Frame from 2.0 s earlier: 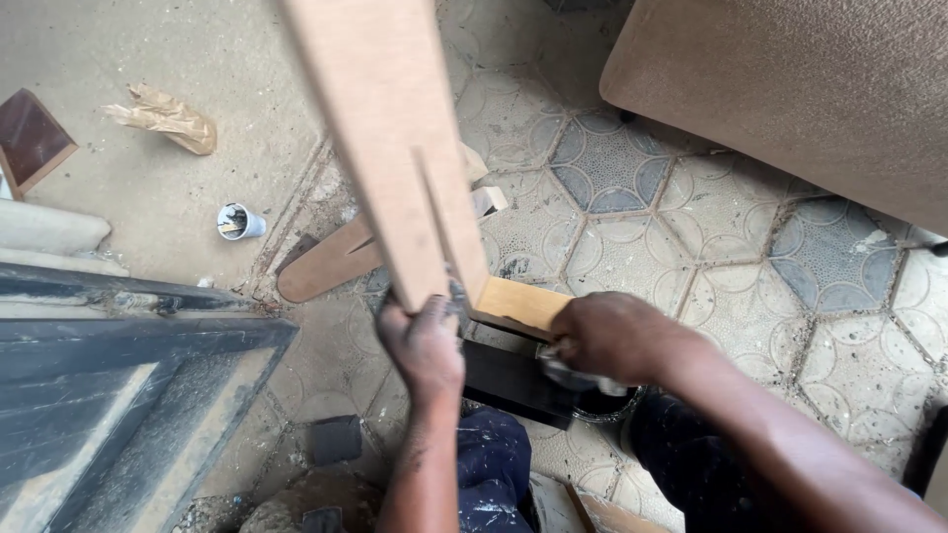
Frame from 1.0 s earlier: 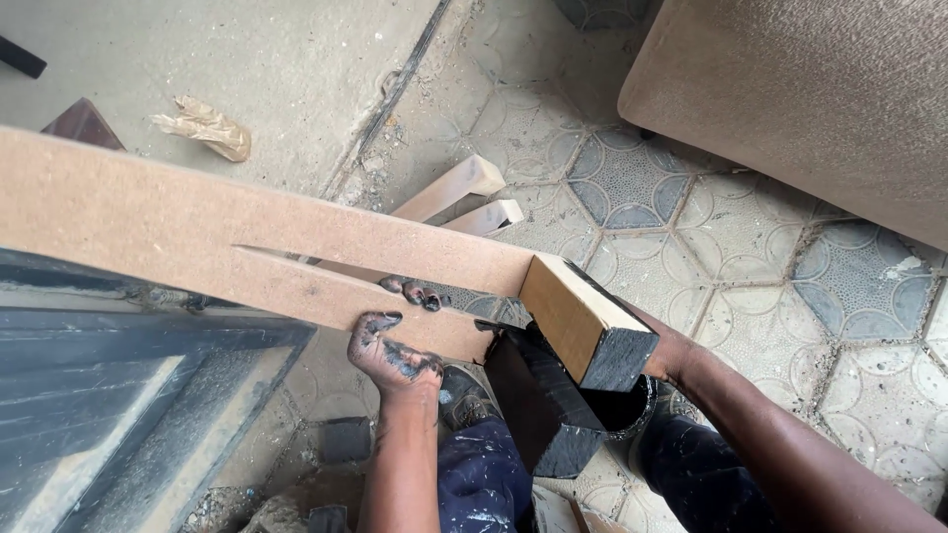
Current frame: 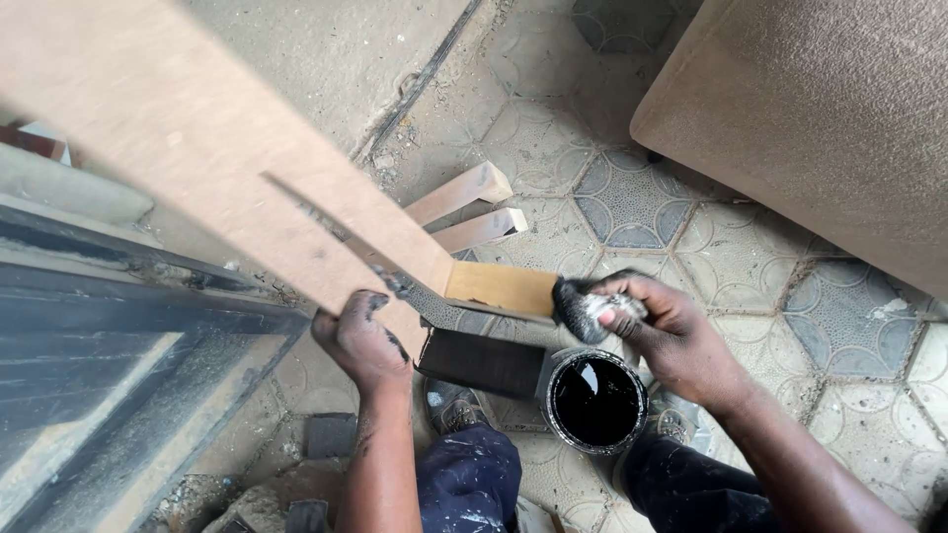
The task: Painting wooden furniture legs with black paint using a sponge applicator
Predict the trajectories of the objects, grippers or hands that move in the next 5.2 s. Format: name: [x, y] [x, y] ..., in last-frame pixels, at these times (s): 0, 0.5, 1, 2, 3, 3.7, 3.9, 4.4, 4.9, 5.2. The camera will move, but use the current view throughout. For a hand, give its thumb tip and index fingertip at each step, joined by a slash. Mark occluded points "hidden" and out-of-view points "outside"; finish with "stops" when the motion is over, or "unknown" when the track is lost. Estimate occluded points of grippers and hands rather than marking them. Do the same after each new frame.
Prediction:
forked wooden furniture panel with two block legs: [304, 200] [584, 198] [627, 171] [610, 211] [555, 238] [531, 271] [516, 249] [485, 265] [428, 233] [377, 245]
paint-soaked sponge applicator: [585, 311] [571, 330] [598, 358] outside [698, 363] [814, 374] outside [925, 333] [711, 425] [605, 423]
left hand: [380, 293]/[361, 284] [537, 300]/[536, 277] [564, 310]/[571, 294] [583, 341]/[597, 329] [591, 315]/[600, 326] [559, 283]/[605, 267] [513, 278]/[564, 260] [585, 305]/[610, 280] [551, 270]/[542, 261] [513, 263]/[509, 276]
right hand: [604, 312]/[596, 304] [577, 334]/[576, 321] [601, 355]/[598, 348] outside/[794, 521] [710, 349]/[727, 353] [868, 368]/[849, 364] outside [888, 383]/[906, 340] [734, 451]/[723, 398] [626, 470]/[632, 442]

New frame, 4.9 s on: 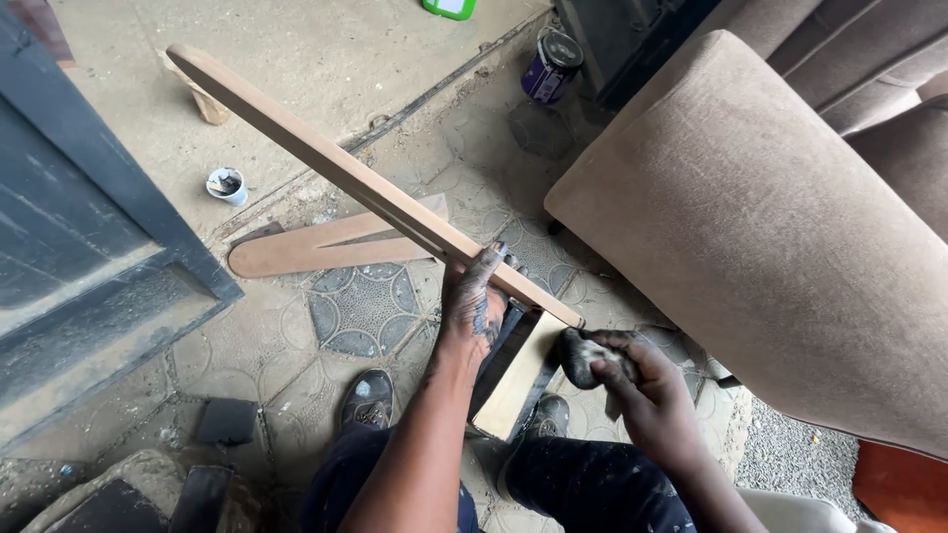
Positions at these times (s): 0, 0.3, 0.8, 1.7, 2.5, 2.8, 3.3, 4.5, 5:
forked wooden furniture panel with two block legs: [407, 215] [358, 220] [364, 231] [387, 238] [403, 213] [397, 210] [416, 218] [407, 211] [413, 225]
paint-soaked sponge applicator: [587, 360] [516, 374] [539, 326] [526, 368] [563, 313] [564, 311] [553, 347] [496, 407] [495, 414]
left hand: [494, 254]/[484, 254] [464, 251]/[455, 264] [477, 264]/[454, 262] [477, 253]/[459, 251] [504, 263]/[483, 255] [516, 266]/[491, 258] [517, 271]/[495, 264] [515, 280]/[497, 261] [515, 265]/[494, 255]
right hand: [600, 371]/[593, 345] [529, 407]/[533, 388] [559, 339]/[563, 337] [536, 385]/[539, 388] [577, 327]/[573, 311] [578, 324]/[582, 311] [559, 365]/[564, 376] [497, 417]/[497, 409] [489, 421]/[490, 422]

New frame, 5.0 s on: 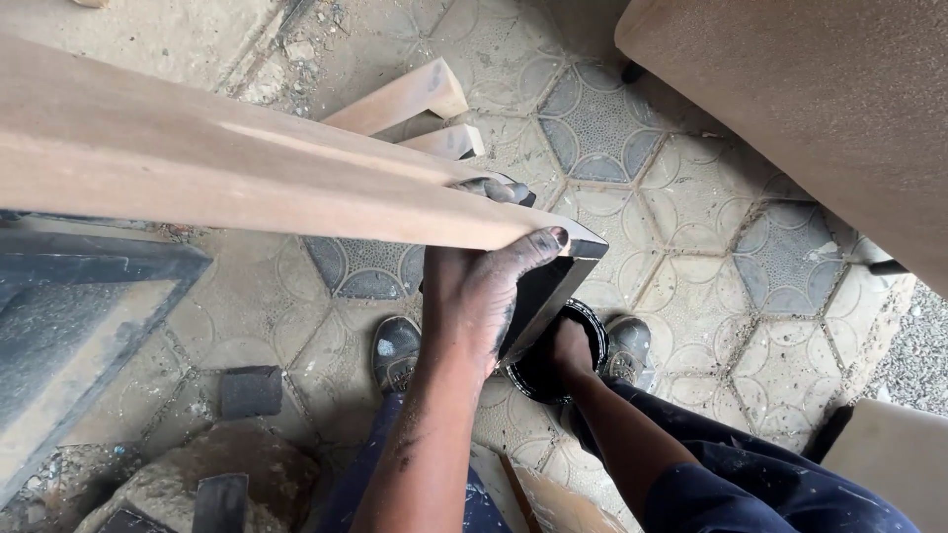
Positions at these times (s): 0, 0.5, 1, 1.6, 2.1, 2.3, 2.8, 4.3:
forked wooden furniture panel with two block legs: [348, 185] [313, 161] [333, 151] [344, 161] [316, 161] [309, 161] [282, 148] [281, 152]
paint-soaked sponge applicator: [551, 337] [551, 339] [544, 347] [583, 355] [580, 372] [585, 349] [602, 306] [582, 278]
left hand: [557, 239]/[517, 207] [543, 245]/[504, 212] [536, 237]/[493, 206] [514, 238]/[470, 207] [505, 239]/[462, 208] [503, 234]/[458, 204] [503, 225]/[463, 205] [481, 210]/[448, 203]
right hand: [545, 334]/[547, 331] [557, 316]/[553, 332] [554, 324]/[546, 341] [580, 349]/[581, 357] [596, 366]/[591, 379] [599, 347]/[599, 357] [622, 298]/[619, 314] [593, 312]/[606, 301]

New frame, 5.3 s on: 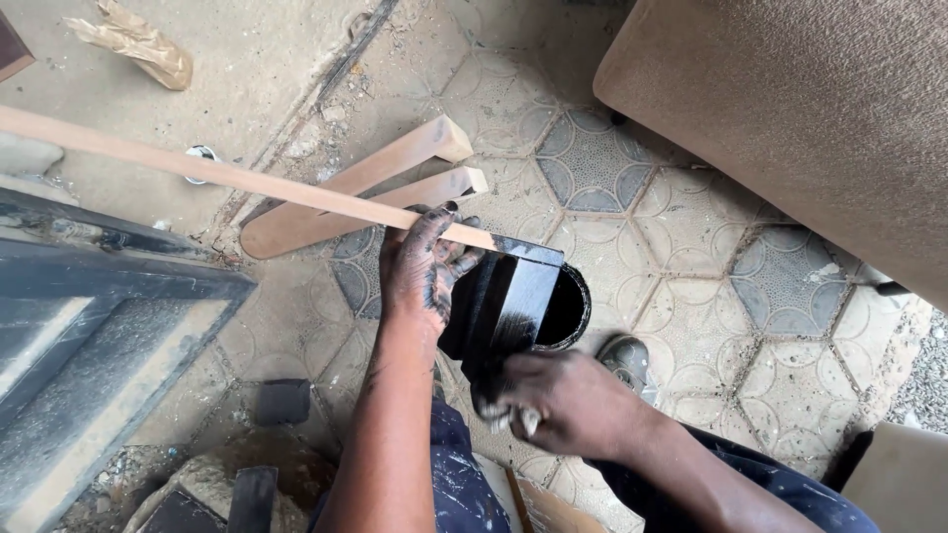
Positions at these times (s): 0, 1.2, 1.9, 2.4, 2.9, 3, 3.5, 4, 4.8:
forked wooden furniture panel with two block legs: [318, 198] [304, 192] [292, 201] [286, 220] [297, 222] [304, 218] [296, 214] [288, 200] [320, 162]
paint-soaked sponge applicator: [496, 400] [554, 292] [518, 395] [529, 341] [565, 266] [559, 277] [556, 289] [537, 355] [536, 284]
left hand: [439, 220]/[439, 214] [493, 214]/[451, 228] [481, 207]/[444, 213] [443, 196]/[412, 212] [457, 199]/[427, 215] [471, 202]/[438, 218] [465, 204]/[428, 210] [476, 197]/[427, 193] [506, 221]/[493, 204]
right hand: [526, 413]/[515, 412] [563, 303]/[554, 292] [542, 392]/[522, 389] [541, 364]/[538, 342] [573, 278]/[573, 260] [564, 295]/[565, 275] [568, 283]/[560, 282] [557, 357]/[537, 346] [553, 296]/[537, 273]

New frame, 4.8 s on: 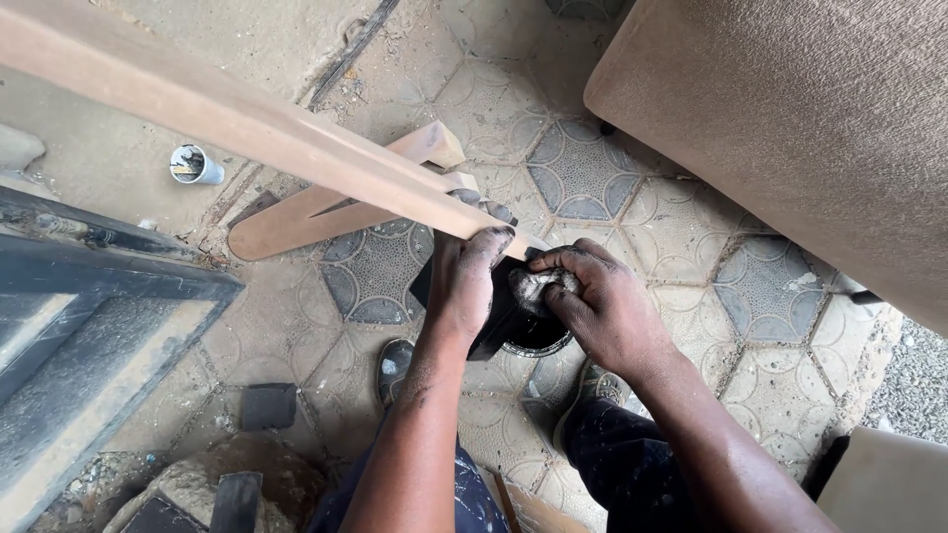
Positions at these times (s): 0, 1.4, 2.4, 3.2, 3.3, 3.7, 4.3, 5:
forked wooden furniture panel with two block legs: [326, 160] [388, 112] [354, 144] [310, 202] [313, 198] [309, 209] [304, 219] [358, 202]
paint-soaked sponge applicator: [536, 286] hidden [539, 271] [570, 267] [584, 233] [559, 285] [600, 305] [639, 214]
left hand: [508, 223]/[495, 206] [567, 260]/[509, 258] [519, 235]/[468, 247] [491, 218]/[443, 206] [495, 222]/[445, 204] [484, 205]/[433, 188] [446, 200]/[413, 190] [476, 204]/[449, 165]
right hand: [553, 298]/[537, 275] [513, 309]/[520, 318] [548, 288]/[543, 268] [581, 272]/[574, 257] [589, 245]/[592, 229] [568, 305]/[569, 284] [607, 304]/[598, 296] [664, 223]/[658, 214]

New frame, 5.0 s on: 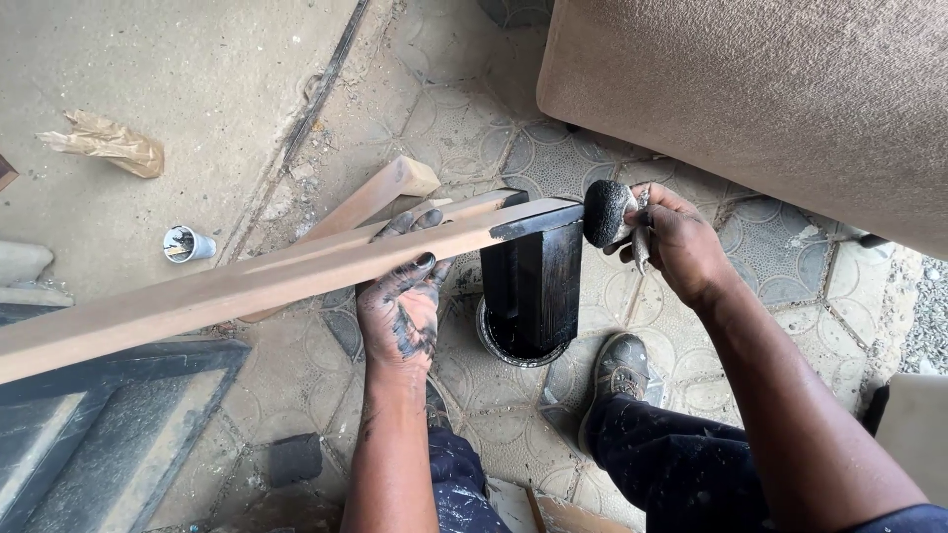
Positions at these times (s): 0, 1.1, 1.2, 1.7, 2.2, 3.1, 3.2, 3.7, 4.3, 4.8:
forked wooden furniture panel with two block legs: [318, 269] [308, 246] [300, 243] [318, 253] [287, 235] [304, 243] [303, 248] [328, 259] [330, 263] [296, 230]
paint-soaked sponge applicator: [609, 213] [565, 271] [554, 285] [545, 292] [535, 303] [553, 287] [555, 308] [545, 286] [553, 276] [597, 274]
left hand: [430, 246]/[398, 216] [256, 296]/[329, 252] [249, 297]/[332, 252] [248, 304]/[337, 253] [249, 301]/[337, 251] [267, 295]/[337, 260] [270, 299]/[336, 260] [272, 296]/[328, 270] [280, 291]/[328, 271] [304, 266]/[356, 249]
right hand: [635, 218]/[628, 210] [583, 266]/[565, 265] [569, 277]/[553, 274] [561, 290]/[543, 285] [556, 300]/[537, 298] [563, 287]/[560, 279] [566, 305]/[562, 298] [548, 278]/[536, 280] [569, 279]/[559, 271] [624, 260]/[612, 259]

